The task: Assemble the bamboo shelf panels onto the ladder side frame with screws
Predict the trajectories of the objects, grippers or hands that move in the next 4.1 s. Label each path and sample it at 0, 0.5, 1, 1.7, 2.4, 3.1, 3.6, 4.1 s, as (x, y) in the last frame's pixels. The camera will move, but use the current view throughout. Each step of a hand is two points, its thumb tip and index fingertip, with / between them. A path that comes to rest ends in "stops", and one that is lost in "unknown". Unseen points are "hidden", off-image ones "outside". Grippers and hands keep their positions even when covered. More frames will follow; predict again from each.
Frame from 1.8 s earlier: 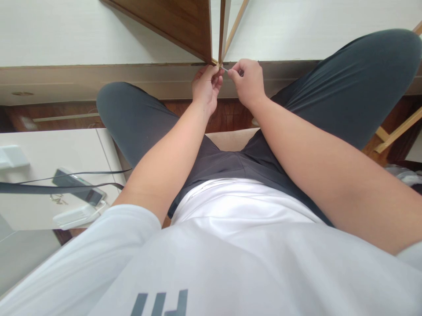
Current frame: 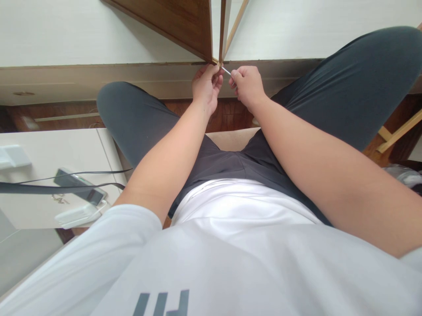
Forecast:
right hand: (232, 73)/(230, 84) (234, 76)/(231, 85) (232, 77)/(236, 81) (231, 77)/(234, 81) (231, 75)/(233, 80) (231, 74)/(233, 83) (230, 76)/(236, 79) (230, 76)/(234, 79)

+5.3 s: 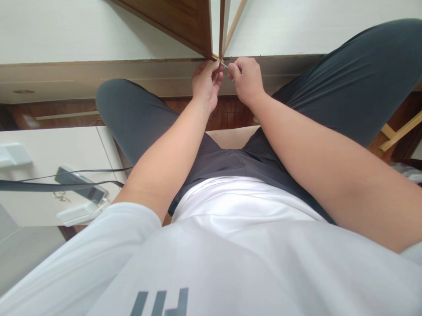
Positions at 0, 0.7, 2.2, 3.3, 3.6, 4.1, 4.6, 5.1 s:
left hand: (215, 62)/(210, 55) (216, 62)/(211, 56) (211, 59)/(207, 54) (211, 57)/(208, 49) (217, 63)/(210, 55) (216, 63)/(209, 51) (210, 56)/(203, 48) (214, 58)/(208, 53)

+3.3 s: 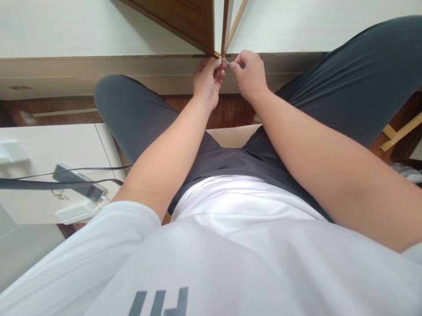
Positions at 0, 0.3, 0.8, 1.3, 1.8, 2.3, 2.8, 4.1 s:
left hand: (212, 53)/(208, 46) (218, 60)/(211, 51) (217, 59)/(210, 47) (211, 53)/(204, 44) (215, 55)/(209, 50) (220, 60)/(214, 52) (203, 49)/(207, 44) (214, 54)/(209, 47)

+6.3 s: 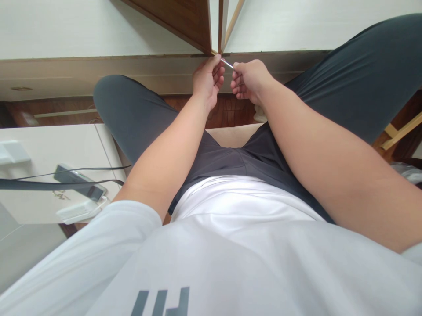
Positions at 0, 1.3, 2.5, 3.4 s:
left hand: (212, 50)/(208, 49) (215, 52)/(212, 54) (216, 50)/(211, 55) (220, 49)/(213, 55)
right hand: (235, 64)/(233, 77) (233, 64)/(234, 67) (234, 72)/(233, 72) (236, 69)/(236, 73)

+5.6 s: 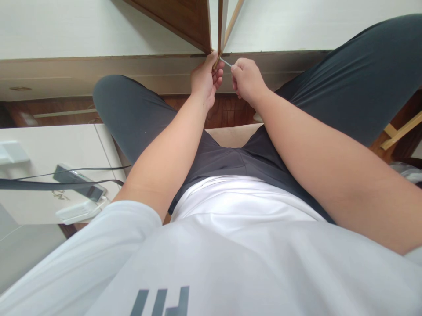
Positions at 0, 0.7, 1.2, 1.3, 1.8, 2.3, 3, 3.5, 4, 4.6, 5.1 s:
small metal hex key: (226, 62) (225, 62) (222, 63) (221, 66) (220, 64) (222, 67) (222, 69) (225, 48) outside outside outside
left hand: (218, 45)/(212, 47) (216, 45)/(215, 59) (210, 48)/(211, 58) (209, 48)/(210, 59) (208, 52)/(211, 63) (212, 54)/(212, 64) (212, 55)/(213, 64) (213, 51)/(213, 63) (199, 35)/(199, 59) outside unknown
right hand: (231, 68)/(233, 75) (229, 62)/(231, 76) (225, 65)/(227, 78) (224, 64)/(226, 78) (223, 69)/(225, 79) (224, 66)/(227, 77) (227, 71)/(233, 72) (233, 43)/(236, 63) outside/(256, 21) outside/(245, 8) outside/(244, 10)

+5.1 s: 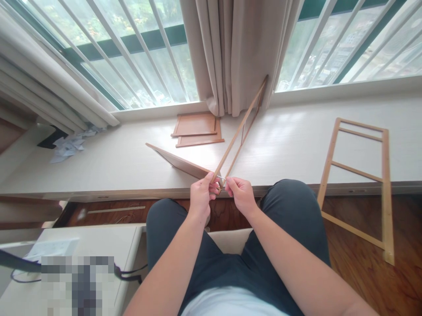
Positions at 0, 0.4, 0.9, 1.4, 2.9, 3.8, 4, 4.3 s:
small metal hex key: (222, 179) (222, 179) (223, 178) (223, 180) (226, 191) stops
left hand: (213, 171)/(218, 180) (215, 172)/(218, 181) (215, 172)/(218, 181) (215, 172)/(218, 180) (216, 192)/(215, 196) (222, 191)/(220, 191) stops
right hand: (227, 177)/(227, 192) (226, 179)/(228, 192) (226, 180)/(228, 188) (226, 180)/(226, 189) (229, 190)/(228, 197) stops

